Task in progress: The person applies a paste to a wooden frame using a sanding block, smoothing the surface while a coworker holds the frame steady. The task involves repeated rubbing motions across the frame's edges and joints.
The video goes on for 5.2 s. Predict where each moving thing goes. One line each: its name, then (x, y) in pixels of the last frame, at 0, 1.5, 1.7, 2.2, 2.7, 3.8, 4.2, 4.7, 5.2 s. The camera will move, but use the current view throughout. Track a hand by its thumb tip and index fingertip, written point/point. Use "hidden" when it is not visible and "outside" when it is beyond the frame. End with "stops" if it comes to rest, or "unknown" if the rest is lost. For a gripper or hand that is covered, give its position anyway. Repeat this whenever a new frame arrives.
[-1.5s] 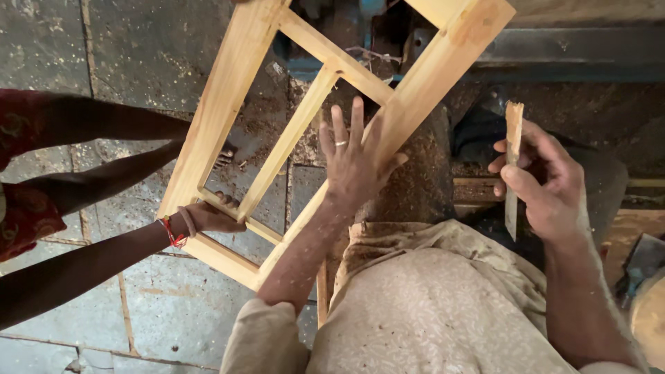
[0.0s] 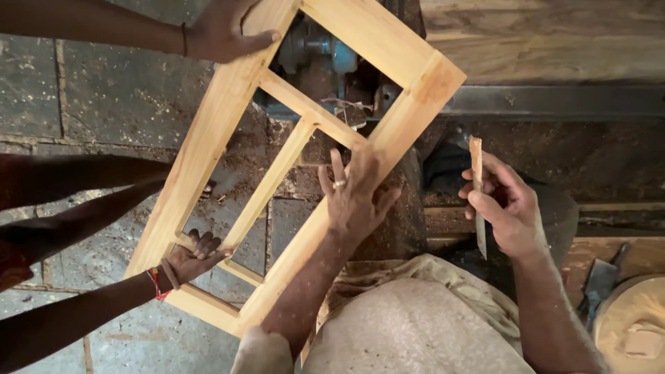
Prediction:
light wooden frame with crossbars: (286, 158) (243, 185) (244, 182) (240, 171) stops
flat paste-coated scraper: (478, 193) (367, 147) (378, 148) (379, 151) (302, 117) (334, 115) (365, 131) (374, 142) (397, 140)
left hand: (394, 193)/(376, 157) (294, 139)/(270, 107) (296, 142)/(274, 114) (272, 146)/(264, 101) (238, 114)/(210, 77) (287, 153)/(272, 111) (281, 153)/(271, 114) (262, 140)/(261, 97) (259, 134)/(246, 97)
right hand: (475, 194)/(477, 155) (354, 156)/(355, 112) (366, 156)/(366, 111) (370, 161)/(368, 118) (300, 140)/(297, 97) (337, 138)/(329, 109) (367, 151)/(358, 118) (376, 160)/(368, 128) (394, 158)/(389, 123)

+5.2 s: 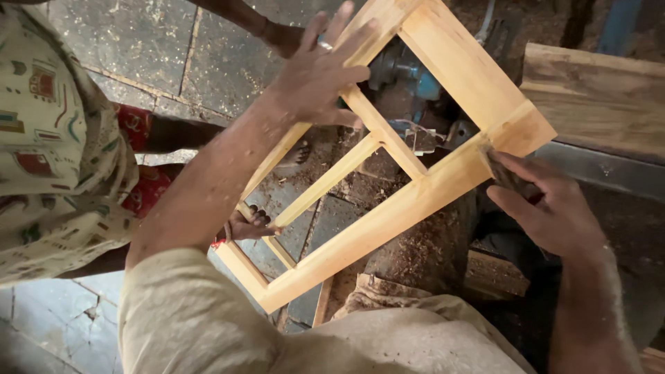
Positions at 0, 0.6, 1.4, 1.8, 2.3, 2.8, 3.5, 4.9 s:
flat paste-coated scraper: (504, 177) (507, 174) (507, 178) (506, 180) (510, 186) (508, 186) (507, 193) (518, 198)
left hand: (353, 127)/(352, 87) (333, 133)/(342, 94) (367, 131)/(355, 82) (369, 126)/(343, 93) (371, 117)/(340, 81) (380, 112)/(354, 83) (383, 123)/(351, 84) (382, 123)/(352, 81)
right hand: (494, 195)/(499, 154) (498, 193)/(507, 155) (502, 200)/(508, 157) (503, 202)/(508, 158) (504, 208)/(506, 163) (505, 207)/(510, 163) (503, 215)/(504, 169) (514, 219)/(515, 174)

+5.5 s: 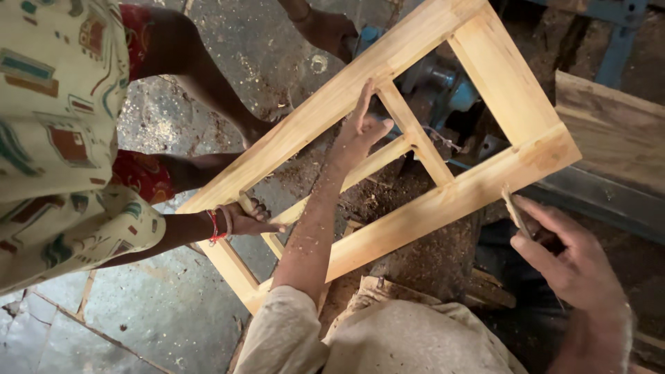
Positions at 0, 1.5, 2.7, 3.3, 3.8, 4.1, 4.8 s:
flat paste-coated scraper: (519, 221) (544, 230) (532, 243) (534, 241) (530, 241) (531, 242) (530, 249)
left hand: (391, 127)/(370, 82) (352, 109)/(362, 104) (407, 179)/(393, 135) (403, 176)/(402, 132) (413, 166)/(402, 118) (416, 171)/(401, 125) (419, 176)/(408, 130)
right hand: (516, 245)/(518, 202) (541, 259)/(548, 212) (530, 271)/(535, 225) (533, 271)/(540, 223) (529, 273)/(535, 223) (529, 275)/(534, 225) (527, 278)/(532, 229)

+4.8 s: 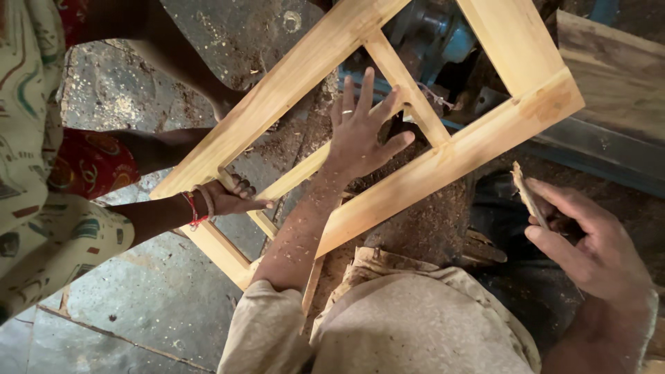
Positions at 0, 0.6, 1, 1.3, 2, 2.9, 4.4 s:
light wooden frame with crossbars: (364, 123) (364, 123) (364, 123) (364, 123) (364, 123) (384, 119) (374, 122)
flat paste-coated scraper: (531, 204) (535, 206) (539, 208) (543, 208) (542, 207) (557, 218) (546, 211)
left hand: (409, 138)/(395, 88) (410, 134)/(393, 92) (410, 132)/(402, 103) (412, 147)/(404, 98) (400, 143)/(404, 102) (416, 167)/(417, 130) (406, 131)/(393, 85)
right hand: (529, 234)/(532, 183) (535, 238)/(538, 187) (538, 241)/(542, 189) (542, 240)/(549, 189) (543, 244)/(550, 191) (555, 254)/(561, 201) (544, 246)/(551, 194)

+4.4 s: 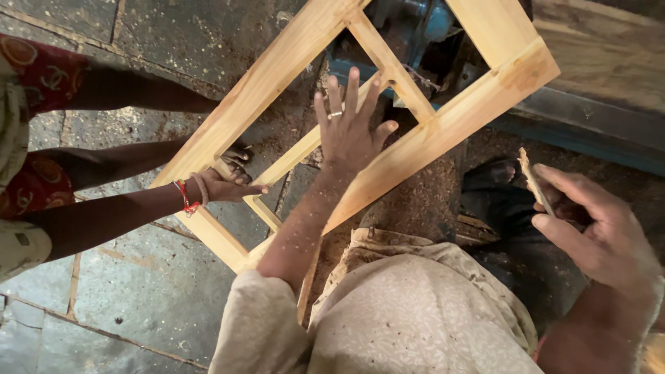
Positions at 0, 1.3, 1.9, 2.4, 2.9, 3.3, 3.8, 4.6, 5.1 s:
light wooden frame with crossbars: (348, 108) (345, 102) (357, 84) (444, 68) (603, 56) (508, 87) (508, 99) (510, 96) (510, 94)
flat paste-coated scraper: (536, 188) (532, 170) (530, 102) (654, 93) outside (570, 203) (518, 194) (504, 189) (501, 192)
left hand: (393, 121)/(377, 76) (189, 230)/(196, 236) (152, 229)/(171, 232) (227, 208)/(225, 204) (359, 156)/(344, 142) (376, 155)/(349, 143) (369, 162)/(331, 147) (371, 166)/(330, 145) (367, 162)/(325, 147)
right hand: (538, 223)/(540, 170) (526, 185)/(535, 126) (558, 94)/(592, 87) outside outside (560, 223)/(582, 182) (507, 219)/(521, 182) (500, 211)/(513, 182) (502, 217)/(510, 185)

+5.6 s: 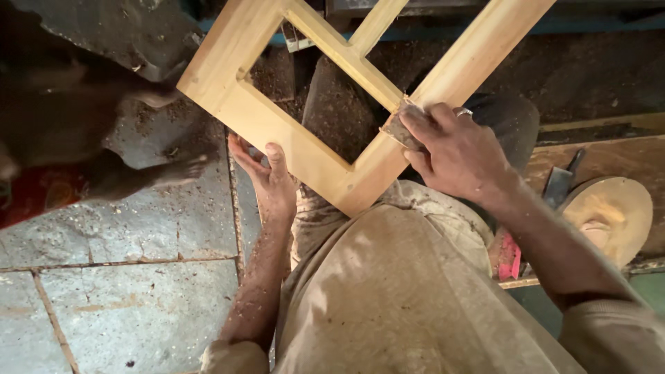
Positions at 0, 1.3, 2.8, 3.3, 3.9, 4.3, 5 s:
light wooden frame with crossbars: (380, 19) (384, 15) (352, 25) (351, 26) (343, 33) (345, 35) (340, 32)
flat paste-coated scraper: (404, 127) (412, 123) (483, 136) (488, 135) (493, 136) (502, 140) (500, 142)
left hand: (273, 143)/(232, 134) (321, 167)/(287, 143) (398, 176)/(365, 109) (399, 176)/(366, 106) (392, 177)/(370, 114) (387, 175)/(367, 119) (396, 179)/(363, 110)
right hand: (412, 150)/(410, 111) (420, 145)/(418, 110) (479, 164)/(489, 120) (482, 162)/(493, 118) (485, 162)/(496, 121) (497, 165)/(507, 122) (496, 169)/(505, 128)

